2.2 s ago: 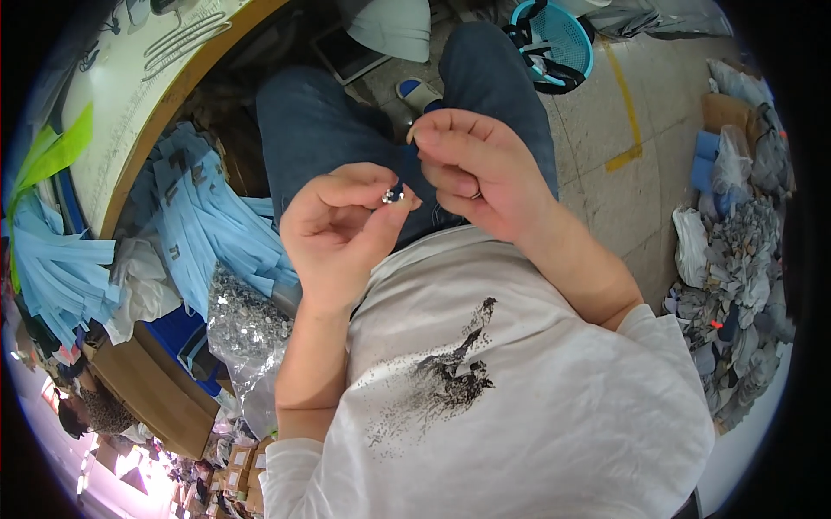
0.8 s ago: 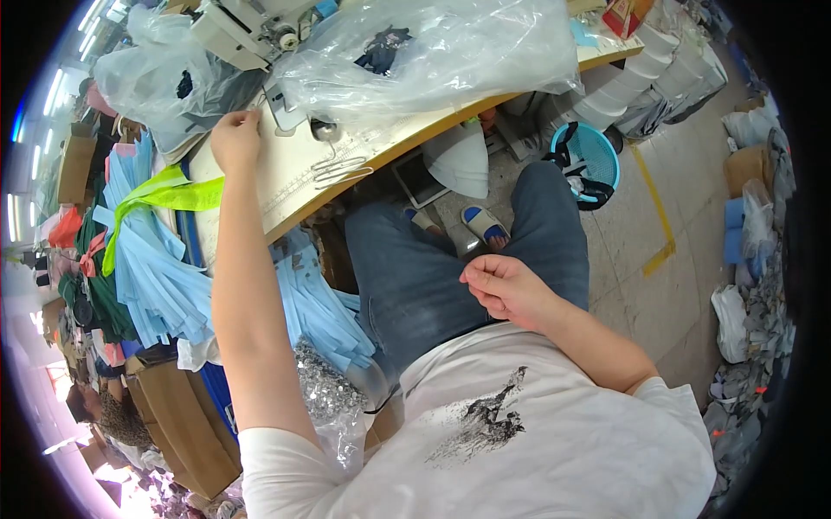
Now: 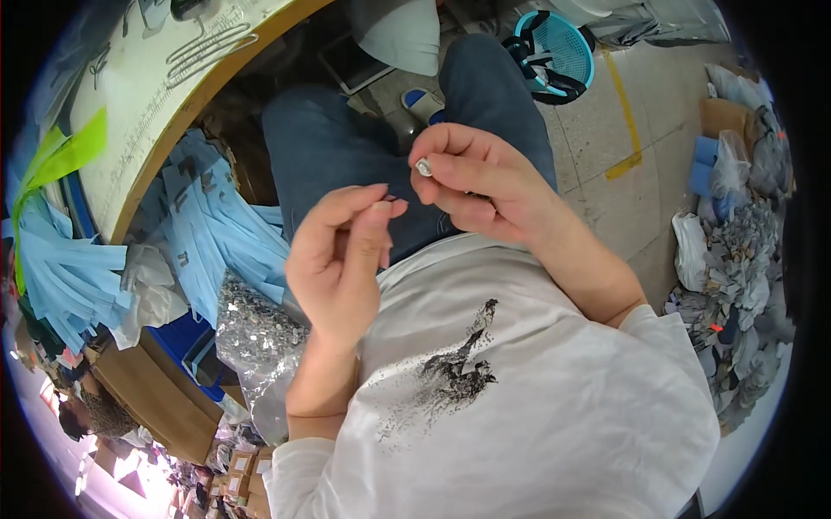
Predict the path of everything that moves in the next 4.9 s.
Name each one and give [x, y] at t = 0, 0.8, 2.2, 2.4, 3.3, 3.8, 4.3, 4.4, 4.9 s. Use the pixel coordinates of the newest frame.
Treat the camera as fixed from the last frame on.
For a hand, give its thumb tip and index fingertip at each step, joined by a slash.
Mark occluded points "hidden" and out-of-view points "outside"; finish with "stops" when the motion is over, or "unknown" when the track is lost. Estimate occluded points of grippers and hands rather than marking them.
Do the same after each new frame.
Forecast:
silver zipper slider: [423, 166] [435, 167] [415, 176] [415, 170] [415, 177] [417, 192] hidden hidden hidden
short navy ribbon: [388, 199] [381, 196] hidden hidden hidden [421, 164] [396, 186] [406, 178] [414, 199]
left hand: [373, 209]/[371, 187] [395, 199]/[385, 180] [395, 188]/[396, 180] [393, 184]/[395, 176] [406, 189]/[404, 169] [413, 204]/[406, 176] [410, 199]/[398, 166] [410, 198]/[395, 164] [422, 207]/[413, 181]
right hand: [440, 162]/[420, 160] [446, 177]/[433, 160] [429, 186]/[419, 171] [428, 181]/[419, 168] [433, 174]/[417, 172] [441, 146]/[424, 148] [439, 158]/[427, 159] [436, 164]/[424, 168] [433, 168]/[424, 174]

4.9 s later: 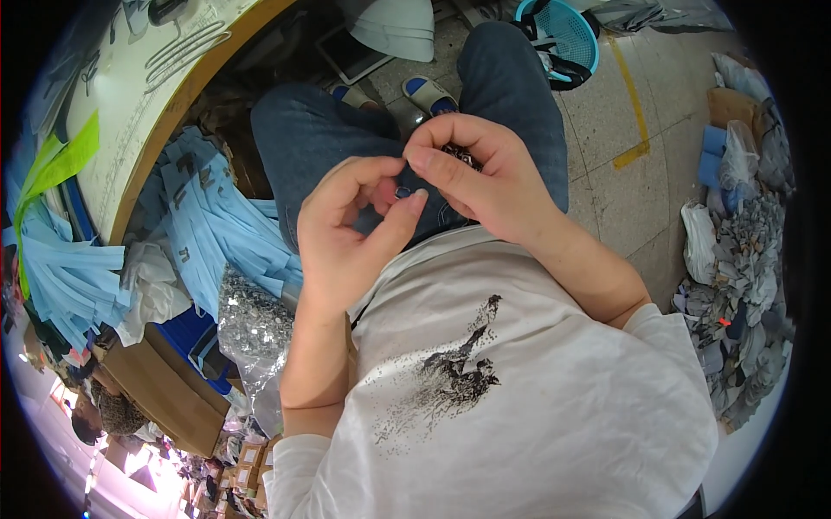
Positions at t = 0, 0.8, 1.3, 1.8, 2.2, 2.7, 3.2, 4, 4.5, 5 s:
silver zipper slider: hidden hidden hidden [409, 157] [395, 173] hidden hidden hidden [391, 169] [385, 176]
short navy ribbon: [403, 192] [400, 181] [402, 173] [388, 184] [409, 162] [394, 195] [405, 166] [406, 184] [400, 166] [396, 176]
left hand: [413, 199]/[402, 173] [409, 199]/[396, 177] [404, 195]/[391, 171] [398, 196]/[384, 175] [407, 193]/[385, 163] [403, 204]/[389, 182] [410, 189]/[396, 165] [407, 199]/[392, 185] [398, 183]/[388, 160] [389, 189]/[377, 169]
right hand: [420, 158]/[412, 165] [414, 169]/[407, 170] [421, 153]/[418, 163] [435, 123]/[427, 152] [437, 125]/[429, 155] [431, 127]/[420, 150] [420, 149]/[413, 163] [418, 178]/[412, 178] [422, 156]/[414, 157] [420, 164]/[413, 163]

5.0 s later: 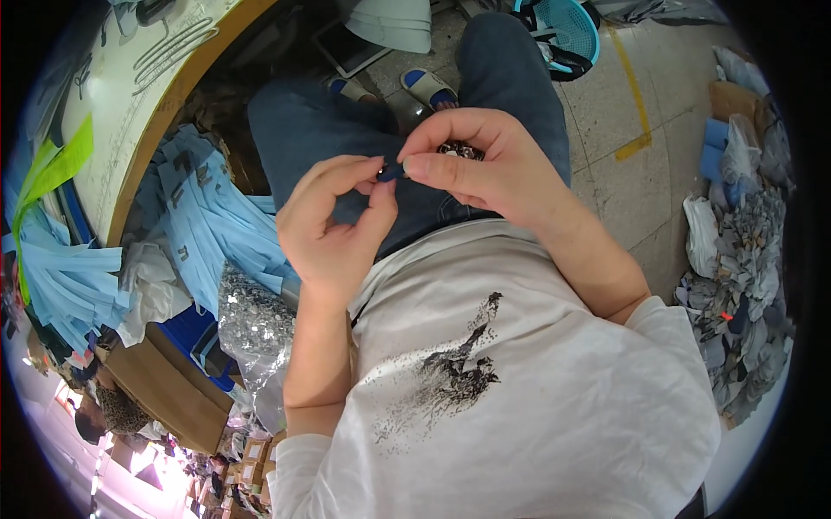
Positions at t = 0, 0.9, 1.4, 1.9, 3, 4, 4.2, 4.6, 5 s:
handful of metal zipper sliders: [460, 152] [471, 204] hidden hidden hidden [458, 184] [472, 187] stops
silver zipper slider: [380, 171] [390, 191] [386, 186] [373, 188] hidden hidden hidden hidden hidden
short navy ribbon: [392, 171] [403, 175] [410, 163] [390, 172] hidden hidden hidden hidden hidden
silver zipper slider: hidden hidden hidden hidden hidden [395, 144] [408, 138] [416, 138] [414, 143]
left hand: [385, 185]/[373, 165] [403, 204]/[380, 183] [393, 197]/[370, 179] [386, 191]/[368, 177] [121, 35]/[115, 41] [362, 185]/[366, 159] [370, 178]/[369, 147] [375, 182]/[371, 161] [363, 175]/[360, 152]
right hand: [416, 159]/[409, 158] [421, 144]/[411, 169] [440, 123]/[428, 135] [441, 118]/[430, 94] [408, 158]/[397, 175] [415, 135]/[397, 141] [431, 131]/[411, 138] [434, 120]/[402, 132] [427, 140]/[406, 140]

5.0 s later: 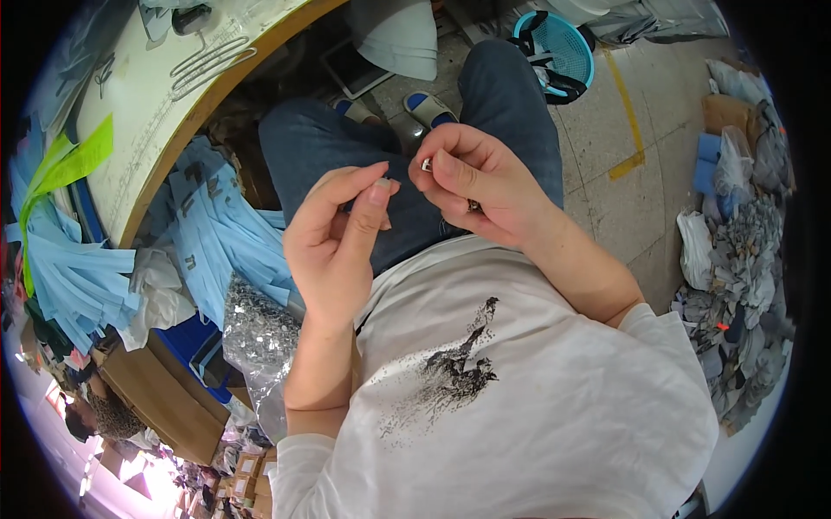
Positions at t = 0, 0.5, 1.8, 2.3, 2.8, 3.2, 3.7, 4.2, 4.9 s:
handful of metal zipper sliders: [473, 205] [463, 171] [462, 179] [456, 173] [458, 173] [460, 168] [459, 165] [462, 177] [452, 181]
silver zipper slider: [427, 165] [417, 180] [402, 184] [401, 183] [404, 183] [401, 194] hidden hidden [380, 204]
short navy ribbon: [387, 175] [399, 185] hidden hidden hidden [409, 183] [414, 224] [405, 199] [393, 195]
left hand: [381, 192]/[379, 171] [382, 196]/[381, 176] [386, 193]/[380, 186] [395, 197]/[386, 180] [393, 194]/[389, 184] [400, 198]/[390, 185] [416, 226]/[408, 208] [403, 214]/[397, 196] [399, 210]/[387, 187]
right hand: [439, 162]/[420, 162] [432, 182]/[425, 173] [411, 206]/[414, 182] [417, 190]/[408, 176] [422, 183]/[409, 174] [422, 170]/[411, 174] [423, 165]/[413, 144] [421, 194]/[410, 161] [412, 195]/[408, 188]

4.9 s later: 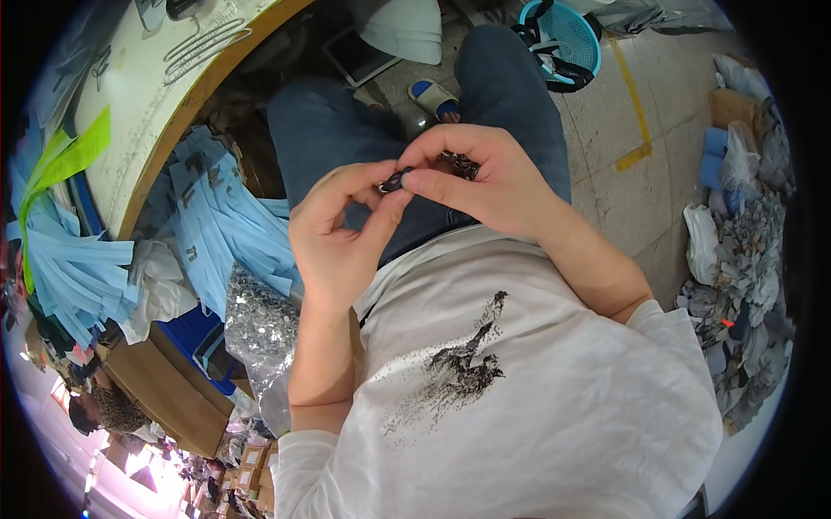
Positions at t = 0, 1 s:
handful of metal zipper sliders: [458, 163] [473, 189]
silver zipper slider: [383, 188] [396, 204]
left hand: [402, 195]/[390, 171] [408, 219]/[392, 198]
right hand: [417, 178]/[412, 172] [433, 134]/[422, 146]

